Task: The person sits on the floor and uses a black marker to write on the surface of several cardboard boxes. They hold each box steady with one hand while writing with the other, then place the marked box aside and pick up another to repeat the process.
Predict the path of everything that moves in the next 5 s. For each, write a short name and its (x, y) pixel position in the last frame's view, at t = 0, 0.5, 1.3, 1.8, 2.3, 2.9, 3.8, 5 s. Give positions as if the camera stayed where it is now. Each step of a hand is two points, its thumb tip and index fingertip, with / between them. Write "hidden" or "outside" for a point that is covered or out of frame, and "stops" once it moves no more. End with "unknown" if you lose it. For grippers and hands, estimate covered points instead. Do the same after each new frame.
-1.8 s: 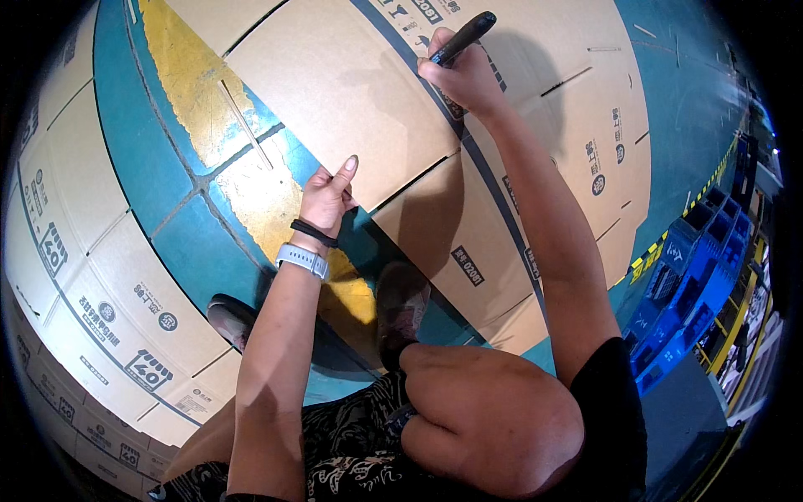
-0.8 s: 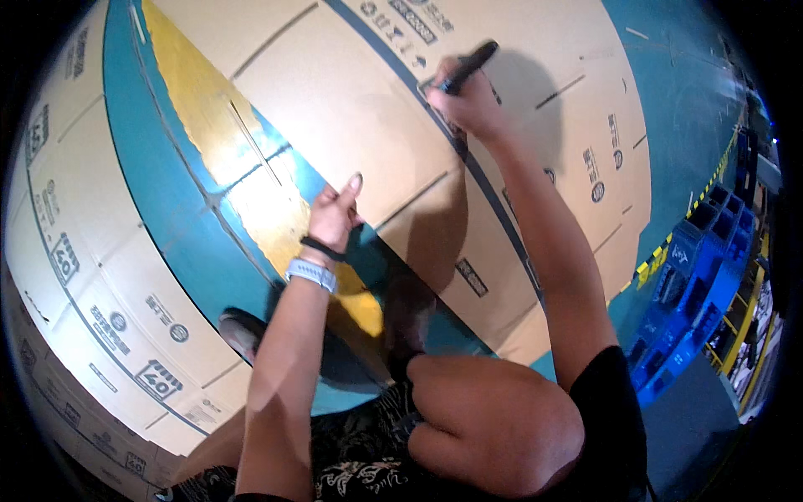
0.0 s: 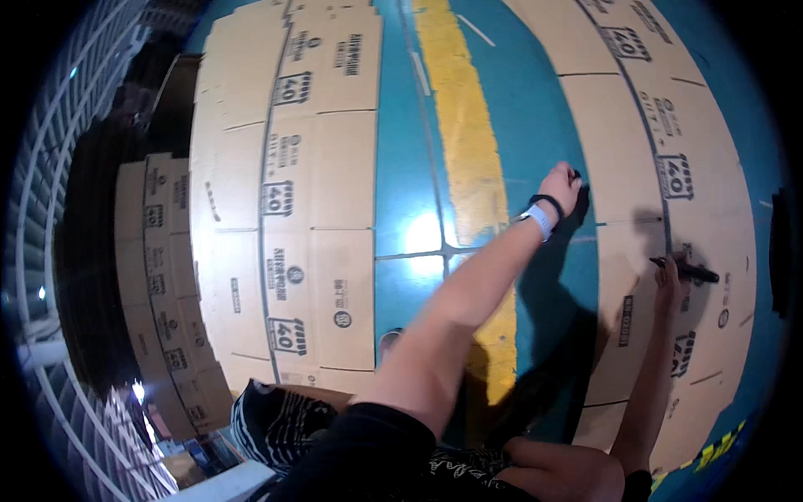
black marker: (688, 270) (664, 262) (467, 203) (448, 212) (363, 195) (251, 166) (250, 200) (242, 220)
flattened printed cardboard box: (276, 223) (276, 223) (276, 223) (254, 232) (198, 226) (224, 228) (210, 224) (215, 237)
left hand: (574, 180)/(567, 175) (224, 285)/(219, 284) (218, 284)/(214, 292) (217, 277)/(213, 287) (161, 289)/(170, 283) (167, 211)/(177, 205) (161, 226)/(167, 220) (158, 229)/(165, 222)
right hand: (669, 258)/(674, 254) (636, 251)/(640, 244) (447, 200)/(443, 198) (431, 203)/(427, 204) (344, 203)/(351, 194) (238, 178)/(244, 171) (229, 215)/(239, 213) (225, 235)/(229, 231)

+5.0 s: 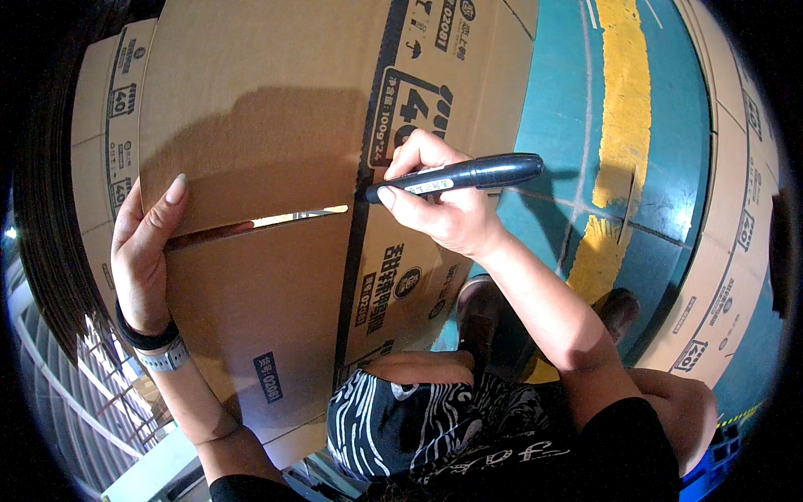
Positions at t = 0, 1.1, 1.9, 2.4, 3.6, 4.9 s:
black marker: (452, 177) (452, 171) (454, 161) (458, 150) (456, 149) (462, 129)
left hand: (167, 187)/(177, 157) (155, 194)/(169, 169) (154, 194)/(170, 168) (145, 198)/(160, 171) (141, 203)/(156, 177) (142, 206)/(156, 174)
right hand: (387, 198)/(401, 189) (378, 194)/(400, 185) (380, 181)/(401, 173) (381, 171)/(403, 162) (379, 168)/(403, 163) (383, 140)/(409, 139)

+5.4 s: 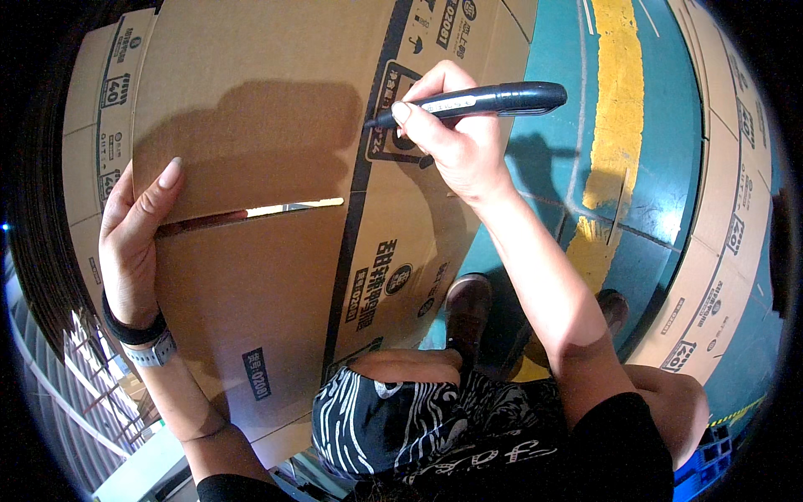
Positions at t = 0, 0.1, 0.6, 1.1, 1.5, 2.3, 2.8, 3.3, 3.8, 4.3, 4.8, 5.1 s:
black marker: (467, 104) (468, 102) (473, 104) (469, 99) (472, 92) (476, 77) (479, 69) (481, 61) (484, 54) (486, 44) (491, 33) (495, 37)
left hand: (163, 168)/(180, 141) (164, 166)/(184, 140) (158, 173)/(172, 147) (158, 173)/(170, 144) (160, 168)/(180, 137) (158, 170)/(176, 140) (156, 178)/(167, 149) (157, 173)/(173, 144) (161, 180)/(176, 152) (158, 177)/(171, 150) stops
right hand: (397, 110)/(418, 112) (397, 106)/(419, 109) (403, 108)/(424, 108) (398, 105)/(419, 108) (402, 97)/(420, 100) (405, 81)/(425, 86) (408, 72)/(427, 76) (411, 63)/(428, 64) (415, 53)/(431, 55) (420, 40)/(436, 43) (426, 27)/(441, 30) (433, 29)/(448, 33)

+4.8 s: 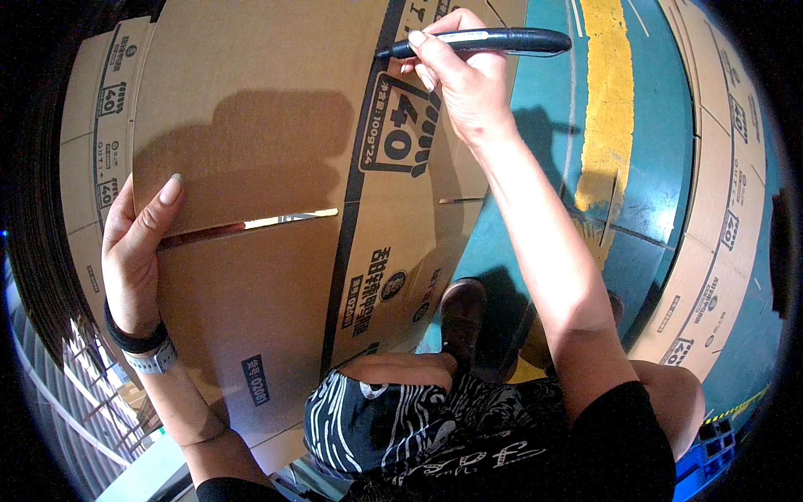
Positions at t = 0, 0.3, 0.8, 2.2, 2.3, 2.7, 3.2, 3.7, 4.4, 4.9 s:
black marker: (474, 43) (478, 46) (471, 46) (494, 40) (496, 58) (448, 151) (439, 151) (439, 142) (442, 135) (442, 134)
flattened printed cardboard box: (349, 202) (348, 202) (346, 202) (347, 214) (339, 243) (334, 302) stops
left hand: (162, 184)/(174, 160) (164, 184)/(176, 154) (162, 192)/(169, 161) (160, 205)/(169, 177) (166, 258)/(168, 223) (159, 276)/(163, 222) (160, 233)/(163, 199) stops
right hand: (413, 39)/(427, 41) (419, 40)/(434, 44) (409, 43)/(427, 48) (454, 28)/(463, 38) (453, 50)/(458, 57) (393, 164)/(408, 159) (380, 161)/(395, 159) (378, 151)/(395, 149) (384, 140)/(397, 140) (383, 143)/(397, 142)

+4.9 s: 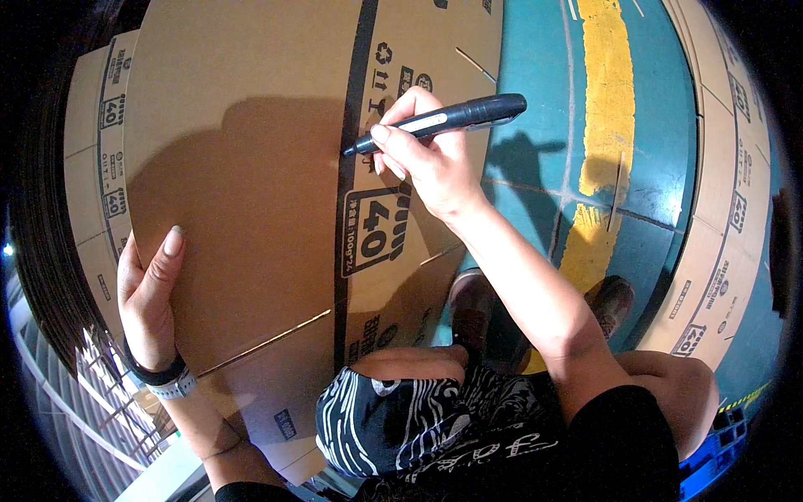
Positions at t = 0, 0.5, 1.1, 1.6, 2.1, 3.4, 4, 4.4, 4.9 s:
black marker: (435, 122) (436, 119) (438, 120) (440, 109) (442, 99) (446, 89) (450, 77) (452, 71) (458, 60)
right hand: (377, 133)/(391, 132) (380, 126)/(391, 127) (379, 126)/(392, 126) (383, 111)/(394, 116) (383, 105)/(398, 105) (391, 86)/(399, 91) (395, 74)/(406, 81) (396, 67)/(408, 74) (401, 55)/(410, 64)

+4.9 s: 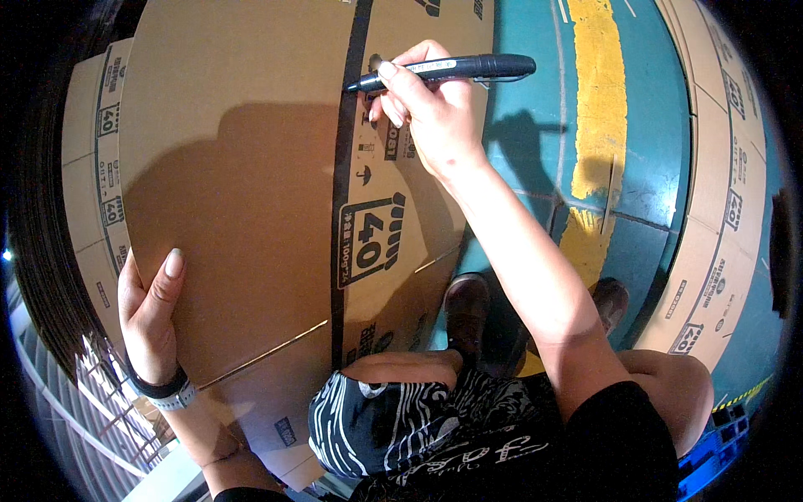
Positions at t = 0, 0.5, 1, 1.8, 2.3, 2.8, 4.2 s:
black marker: (442, 70) (443, 61) (473, 64) (474, 5) stops
flattened printed cardboard box: (335, 304) (334, 304) (337, 346) (337, 338) (338, 337) hidden (337, 339)
left hand: (165, 256)/(160, 222) (167, 260)/(159, 223) (201, 354)/(189, 301) (182, 321)/(160, 276) (183, 320)/(164, 274) unknown
right hand: (385, 67)/(395, 76) (385, 60)/(399, 66) (438, 49)/(445, 60) outside stops

